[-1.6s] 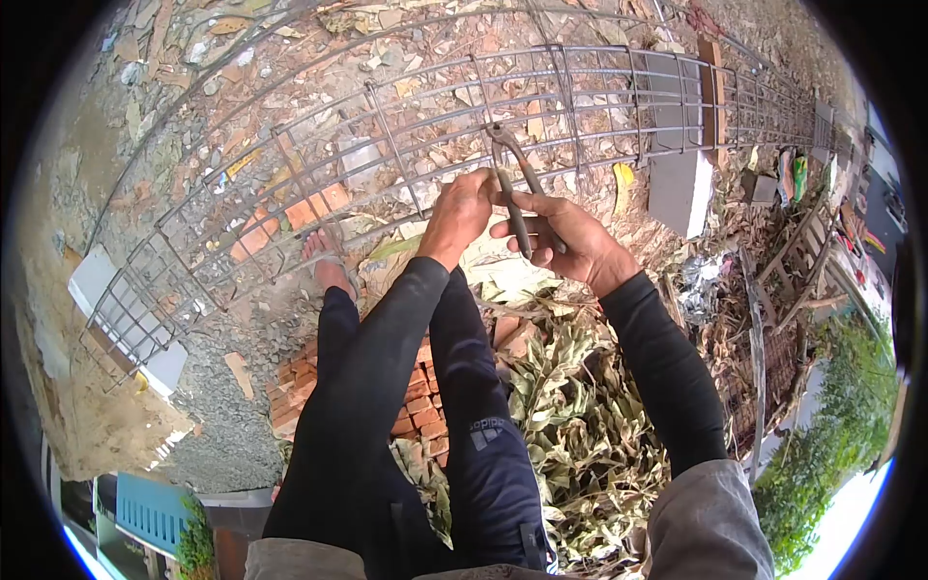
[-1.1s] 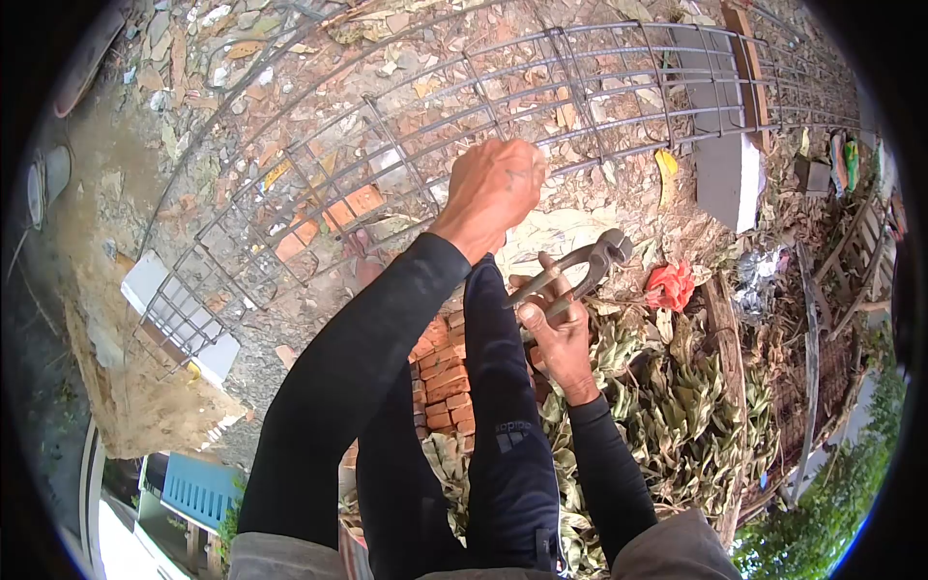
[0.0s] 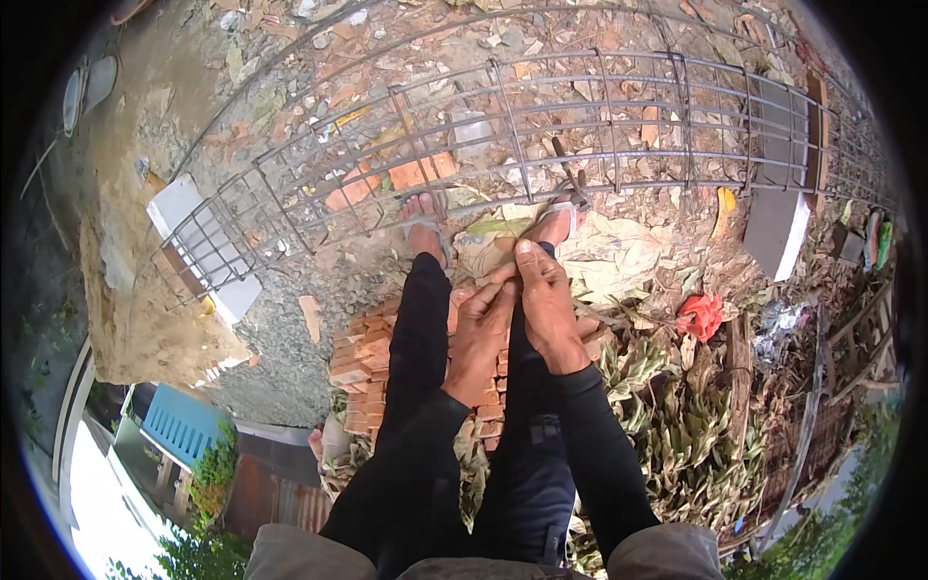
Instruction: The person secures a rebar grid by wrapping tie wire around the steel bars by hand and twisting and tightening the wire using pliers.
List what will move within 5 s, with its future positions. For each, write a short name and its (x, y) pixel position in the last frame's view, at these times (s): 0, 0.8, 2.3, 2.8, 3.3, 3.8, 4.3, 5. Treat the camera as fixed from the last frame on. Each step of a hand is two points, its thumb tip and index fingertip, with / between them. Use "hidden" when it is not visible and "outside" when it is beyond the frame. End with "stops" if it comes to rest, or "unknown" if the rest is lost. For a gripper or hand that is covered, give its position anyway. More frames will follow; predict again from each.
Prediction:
thin tie wire: (515, 275) (512, 283) (521, 130) (521, 142) (524, 132) (517, 137) (508, 133) (517, 150)
left hand: (511, 285)/(521, 284) (504, 291)/(508, 277) (520, 132)/(514, 132) (523, 131)/(512, 132) (526, 121)/(503, 139) (523, 120)/(505, 122) (508, 125)/(503, 119) (539, 179)/(537, 179)
right hand: (525, 243)/(498, 248) (523, 288)/(524, 283) (522, 125)/(531, 128) (526, 144)/(523, 152) (536, 138)/(545, 138) (491, 186)/(513, 145) (484, 163)/(513, 142) (517, 133)/(530, 148)

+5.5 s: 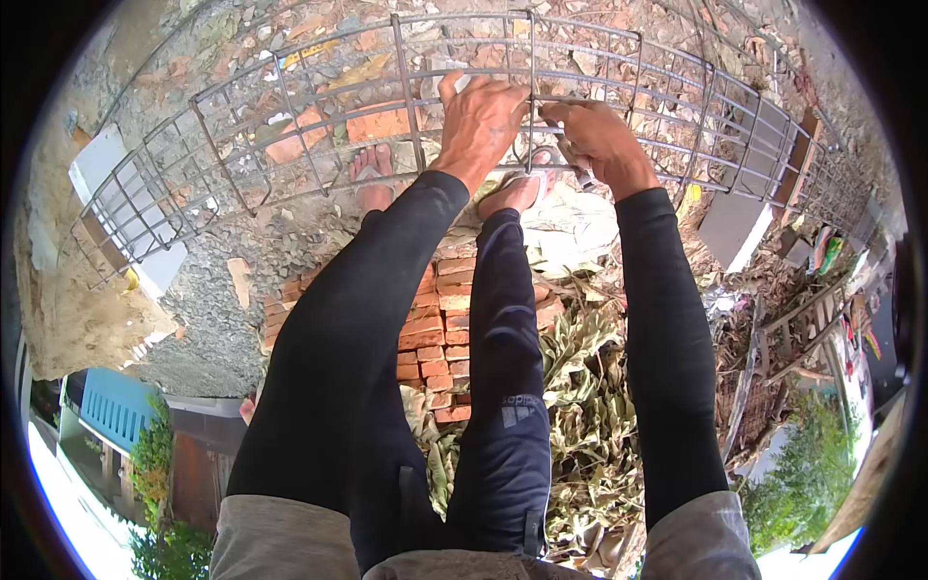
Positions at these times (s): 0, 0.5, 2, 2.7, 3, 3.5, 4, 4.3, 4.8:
metal pincer pliers: (577, 167) hidden (564, 120) (574, 129) (572, 131) (572, 131) (577, 128) (575, 120) (571, 145)
left hand: (523, 107)/(525, 94) (520, 103)/(525, 93) (544, 71)/(519, 94) stops
right hand: (546, 107)/(543, 118) (558, 115)/(543, 121) (616, 159)/(588, 105) (586, 155)/(609, 154) (594, 171)/(619, 132) (589, 161)/(617, 152) (604, 175)/(624, 188) (639, 164)/(638, 109) (600, 164)/(613, 192)

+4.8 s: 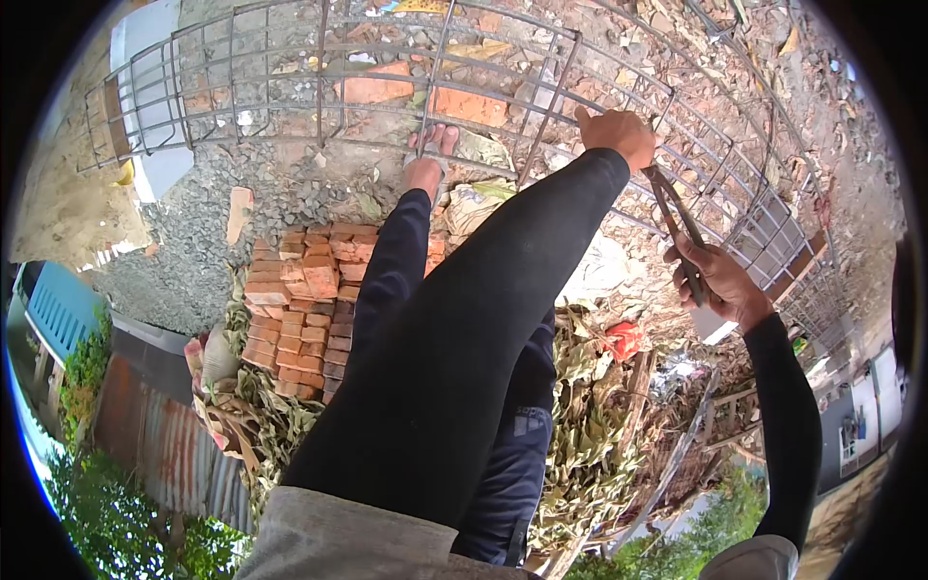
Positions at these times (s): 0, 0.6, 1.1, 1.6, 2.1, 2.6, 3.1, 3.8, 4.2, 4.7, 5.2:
metal pincer pliers: (673, 215) (686, 198) (650, 226) (600, 237) (653, 280) (674, 233) (645, 205) stops
thin tie wire: hidden hidden (639, 171) (586, 243) (542, 247) (536, 247) (549, 235) (565, 89) (558, 101) (555, 118) (550, 114)
left hand: (658, 139)/(629, 137) (655, 138)/(626, 154) (638, 171)/(606, 174) (580, 237)/(580, 241) (538, 230)/(535, 234) (532, 246)/(527, 245) (549, 238)/(545, 226) (549, 107)/(543, 97) (554, 111)/(539, 103) stops
right hand: (682, 236)/(677, 259) (710, 232)/(723, 208) (635, 267)/(637, 274) (585, 277)/(589, 278) (603, 298)/(606, 270) (658, 217)/(656, 216) (559, 232)/(536, 235) (594, 86)/(593, 81) (578, 90)/(578, 89) (571, 129)/(564, 134) (557, 118)/(551, 146)

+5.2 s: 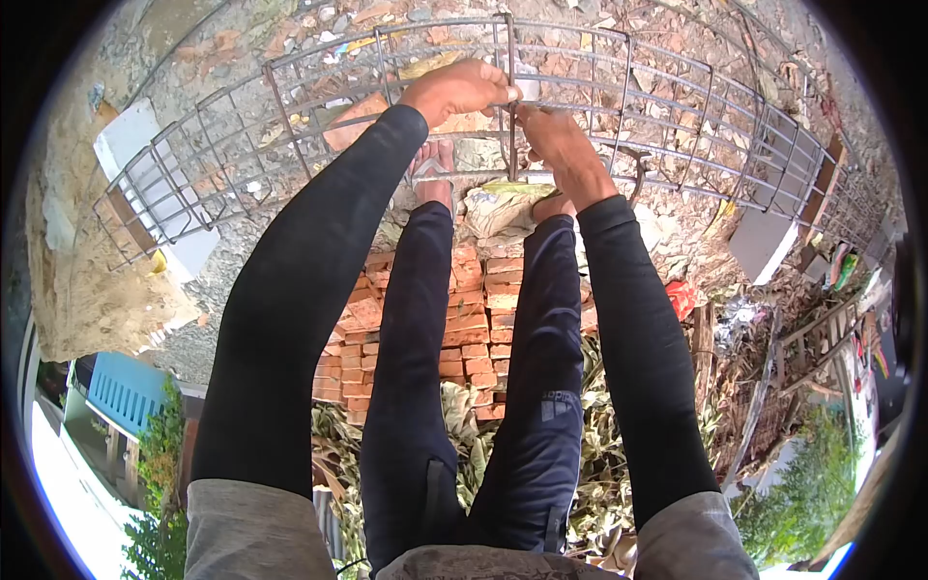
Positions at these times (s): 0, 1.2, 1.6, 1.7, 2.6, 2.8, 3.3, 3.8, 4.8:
metal pincer pliers: (632, 171) (632, 171) (632, 171) (632, 171) (632, 171) (632, 171) (632, 171) (632, 171) (729, 286)
left hand: (518, 97)/(508, 99) (522, 85)/(485, 102) (518, 83)/(485, 100) (519, 82)/(485, 99) (498, 123)/(489, 59) (491, 132)/(476, 63) (500, 113)/(505, 96) (501, 107)/(508, 99) (462, 419)/(444, 384)
right hand: (520, 107)/(528, 133) (471, 133)/(483, 140) (437, 148)/(493, 117) (424, 132)/(486, 108) (543, 101)/(540, 87) (511, 93)/(507, 85) (526, 108)/(528, 106) (511, 108)/(529, 113) (704, 320)/(723, 307)

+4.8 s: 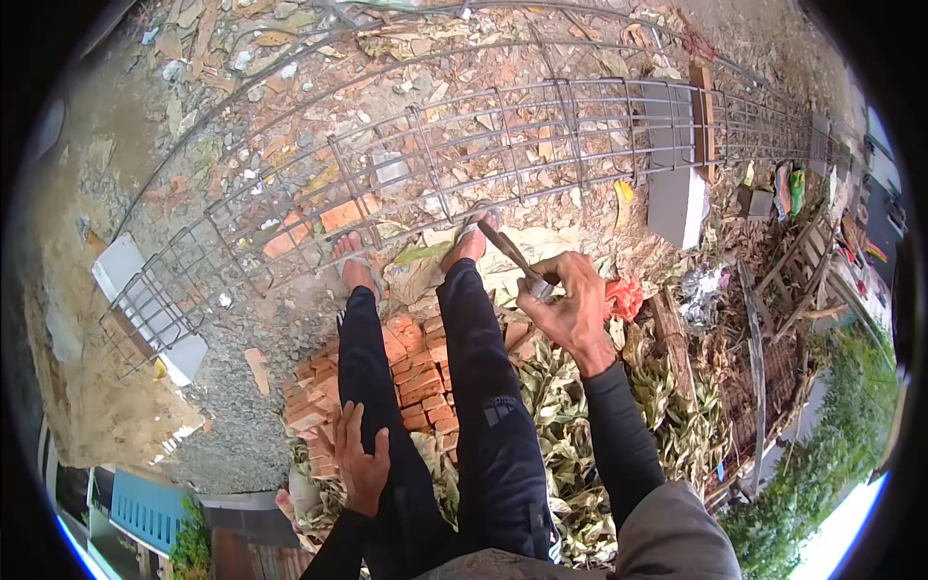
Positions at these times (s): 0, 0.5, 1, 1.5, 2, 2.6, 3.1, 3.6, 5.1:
metal pincer pliers: (510, 252) (428, 306) (380, 212) (376, 207) (364, 210) (354, 220) (372, 222) (380, 203) (540, 372)
left hand: (381, 434)/(357, 407) (382, 419)/(348, 391) (370, 416)/(338, 390) (370, 415)/(338, 387) (370, 416)/(339, 388) (371, 416)/(341, 390) (373, 416)/(343, 391) (371, 415)/(341, 391) (374, 414)/(350, 390)
right hand: (526, 291)/(538, 273) (426, 322)/(428, 327) (417, 231)/(390, 183) (408, 229)/(391, 178) (400, 210)/(388, 190) (387, 240)/(388, 199) (388, 241)/(418, 233) (417, 225)/(428, 209) (480, 376)/(486, 332)

